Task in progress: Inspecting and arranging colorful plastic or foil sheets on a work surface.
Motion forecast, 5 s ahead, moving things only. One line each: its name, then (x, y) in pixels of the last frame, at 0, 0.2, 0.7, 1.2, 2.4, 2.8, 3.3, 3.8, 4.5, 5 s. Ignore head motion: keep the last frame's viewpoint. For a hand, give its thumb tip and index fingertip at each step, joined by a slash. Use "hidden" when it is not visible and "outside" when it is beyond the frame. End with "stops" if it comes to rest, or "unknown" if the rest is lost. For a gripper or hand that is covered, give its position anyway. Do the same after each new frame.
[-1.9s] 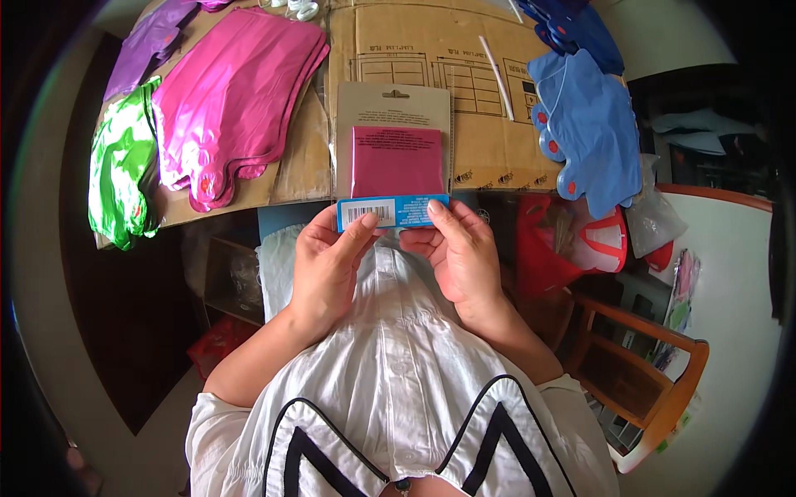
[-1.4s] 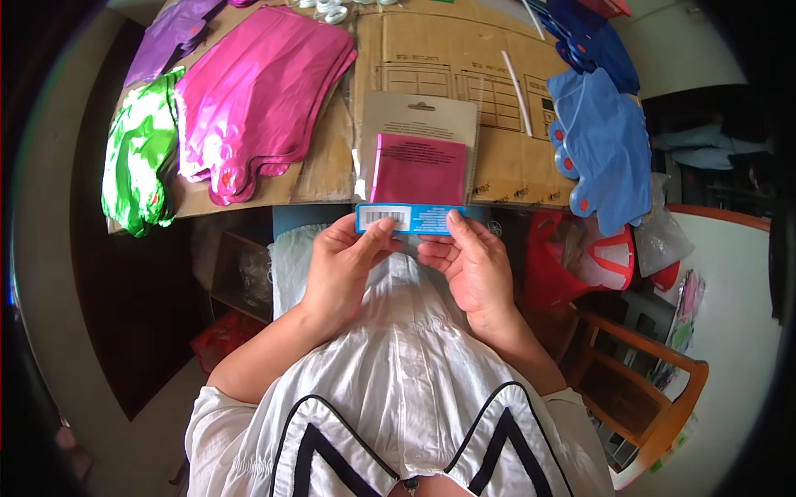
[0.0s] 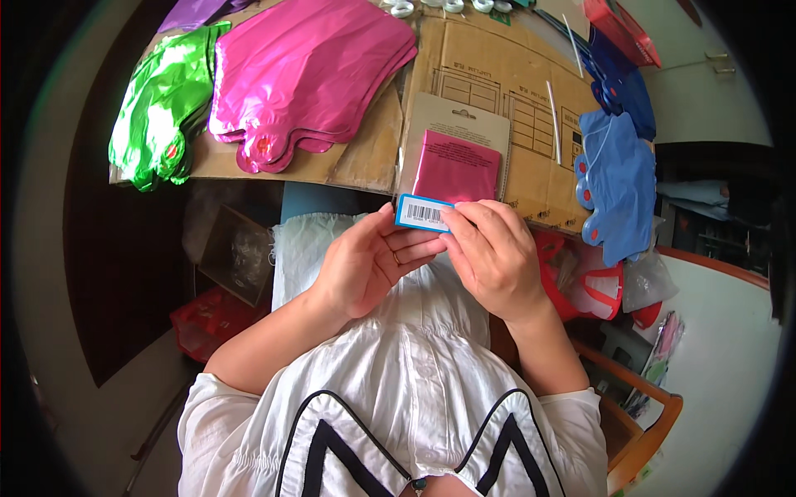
clear packet with backing card and folded pink balloon: (455, 168) (456, 165) (457, 156) (458, 155) (449, 153) (446, 147) (455, 150) stops
left hand: (382, 204)/(427, 211) (389, 201)/(429, 207) (400, 206)/(420, 214) (416, 204)/(439, 212) (369, 192)/(395, 192) (383, 201)/(394, 218) (387, 209)/(420, 217) (420, 208)/(433, 217) (432, 199)/(457, 215) (429, 211)/(448, 214)
right hand: (456, 238)/(452, 210) (461, 231)/(454, 204) (462, 220)/(462, 204) (458, 218)/(464, 216) (417, 227)/(426, 210) (424, 221)/(430, 214) (453, 211)/(454, 208) (452, 202)/(454, 197) (450, 199)/(448, 190) (448, 198)/(454, 191)

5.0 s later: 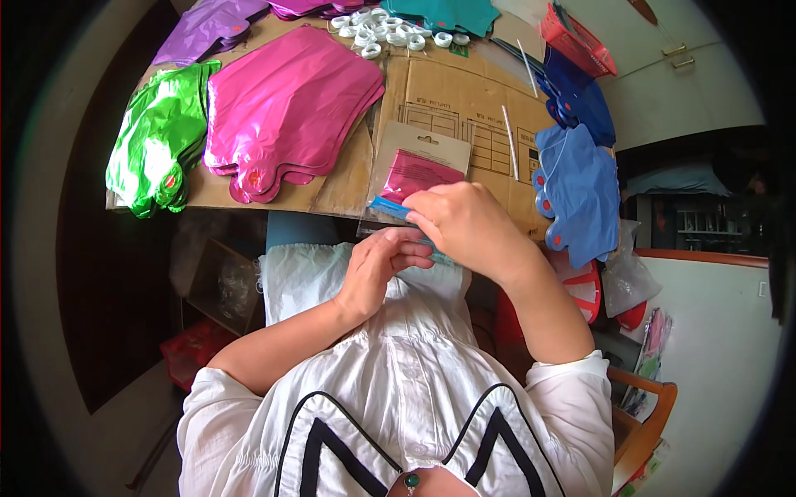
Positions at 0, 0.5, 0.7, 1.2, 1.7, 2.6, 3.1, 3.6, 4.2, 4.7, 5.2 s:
clear packet with backing card and folded pink balloon: (420, 174) (419, 188) (419, 188) (417, 188) (417, 188) (423, 185) (422, 178) (413, 166) (415, 153) stops
left hand: (402, 232)/(420, 234) (397, 238)/(409, 230) (399, 238)/(410, 228) (402, 247)/(411, 235) (389, 245)/(394, 236) (397, 225)/(395, 206) (380, 226)/(389, 206) (387, 217)/(391, 205) (423, 211)/(423, 202) (412, 207)/(430, 185) (389, 214)/(414, 185)
right hand: (418, 218)/(423, 212) (420, 254)/(416, 225) (420, 250)/(417, 225) (425, 244)/(419, 226) (422, 244)/(420, 227) (427, 244)/(425, 230) (428, 237)/(429, 221) (430, 226)/(434, 205) (437, 226)/(444, 211) (438, 223)/(439, 199) (436, 215)/(440, 200)

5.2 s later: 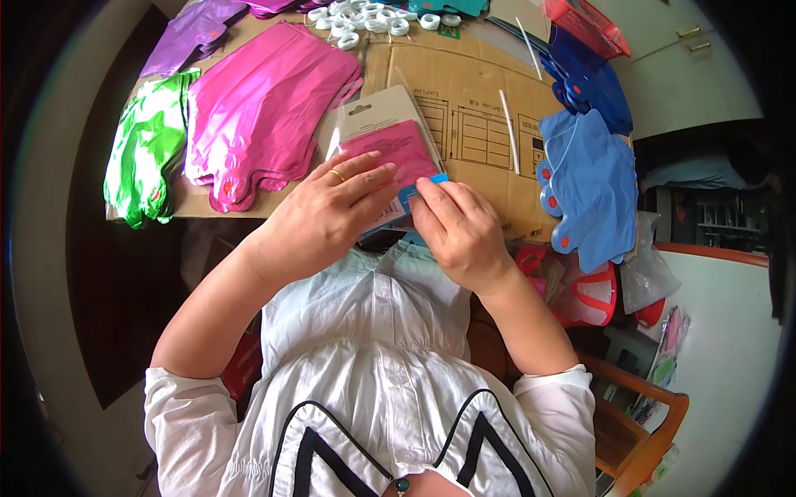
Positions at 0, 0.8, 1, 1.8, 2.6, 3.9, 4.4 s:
clear packet with backing card and folded pink balloon: (392, 152) (408, 193) (401, 191) (419, 207) (410, 216) (418, 213) (420, 212)
left hand: (369, 218)/(395, 185) (380, 250)/(401, 238) (391, 253)/(410, 245) (391, 267)/(398, 254) (383, 137)/(376, 126) (406, 132)/(406, 145) (406, 132)/(410, 140)
right hand: (422, 217)/(425, 201) (444, 254)/(436, 237) (441, 257)/(436, 237) (453, 266)/(448, 253) (443, 269)/(437, 261) (442, 270)/(440, 258) (438, 268)/(440, 254)

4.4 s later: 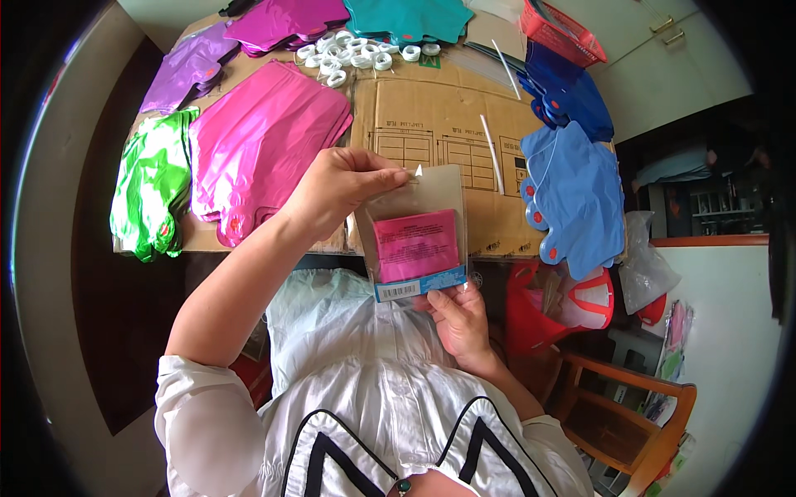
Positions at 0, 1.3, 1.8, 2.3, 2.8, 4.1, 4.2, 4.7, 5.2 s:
clear packet with backing card and folded pink balloon: (414, 237) (421, 224) (432, 224) (437, 232) (435, 223) (419, 222) (422, 218) (421, 215) (416, 198)
left hand: (397, 165)/(400, 171) (411, 209)/(403, 201) (427, 224)/(430, 191) (445, 231)/(451, 206) (451, 254)/(456, 226) (367, 198)/(347, 147) (380, 208)/(385, 178) (385, 197)/(364, 154) (424, 264)/(426, 249)
right hand: (435, 288)/(436, 275) (439, 277)/(434, 273) (452, 274)/(439, 275) (450, 276)/(435, 273) (456, 272)/(443, 271) (469, 279)/(463, 272) (470, 281)/(466, 265) (476, 269)/(465, 261) (497, 232)/(504, 238)

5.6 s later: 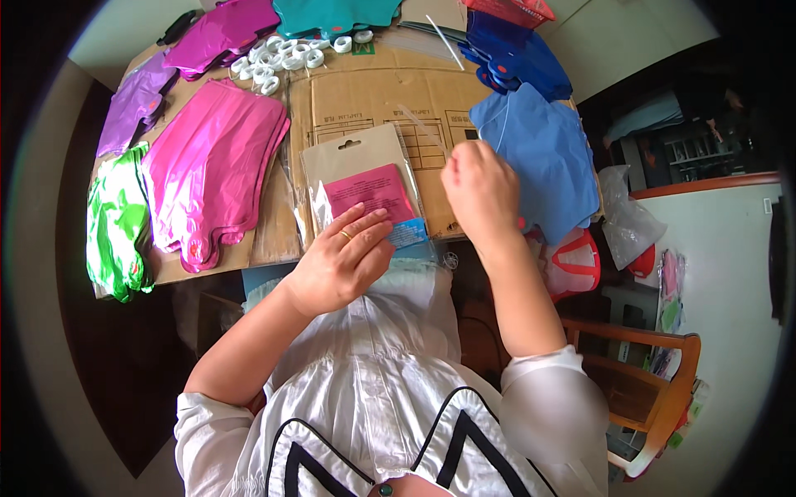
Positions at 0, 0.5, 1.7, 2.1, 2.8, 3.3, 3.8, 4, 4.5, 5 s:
clear packet with backing card and folded pink balloon: (363, 193) (363, 194) (363, 185) (371, 184) (372, 193) (375, 181) (398, 222) (498, 228) (538, 267) hidden
white plastic straw: (425, 129) (430, 267) (404, 171) (410, 171) (409, 174) (414, 173) (435, 222) hidden hidden hidden
left hand: (380, 251)/(383, 243) (382, 248)/(385, 238) (381, 247)/(390, 233) (368, 251)/(392, 231) (344, 241)/(344, 224) (372, 258)/(406, 212) (377, 292)/(407, 266) (322, 279)/(336, 267) (301, 270)/(312, 253) (191, 267)/(185, 247)
right hand: (453, 161)/(461, 157) (468, 284)/(473, 280) (437, 222)/(440, 212) (442, 258)/(439, 231) (431, 225)/(436, 225) (431, 221)/(440, 200) (420, 273)/(408, 271) (485, 272)/(475, 265) (541, 266)/(554, 271) (450, 177)/(451, 169)

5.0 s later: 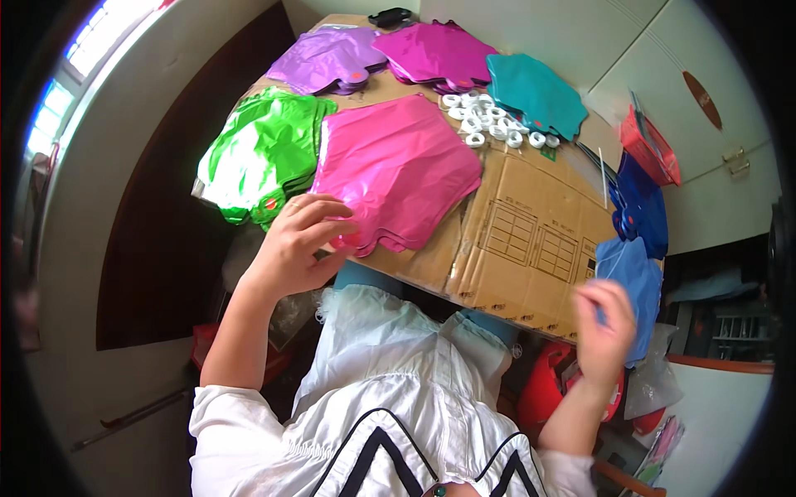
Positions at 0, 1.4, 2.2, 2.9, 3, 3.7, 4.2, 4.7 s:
pink star-shaped foil balloon: (392, 164) (389, 150) (380, 158) (649, 99) (631, 144) (533, 219) (529, 219) (520, 218)
left hand: (344, 241)/(357, 224) (360, 211)/(359, 201) (360, 230)/(374, 202) (355, 223)/(375, 176) (357, 222)/(376, 176) (358, 206)/(371, 170) (301, 189)/(304, 165) (268, 220)/(276, 198)
right hand: (580, 294)/(585, 290) (380, 216)/(379, 207) (384, 182)/(396, 180) (670, 128)/(671, 126) (616, 215)/(618, 201) (511, 282)/(514, 266) (513, 276)/(515, 253) (403, 199)/(395, 179)

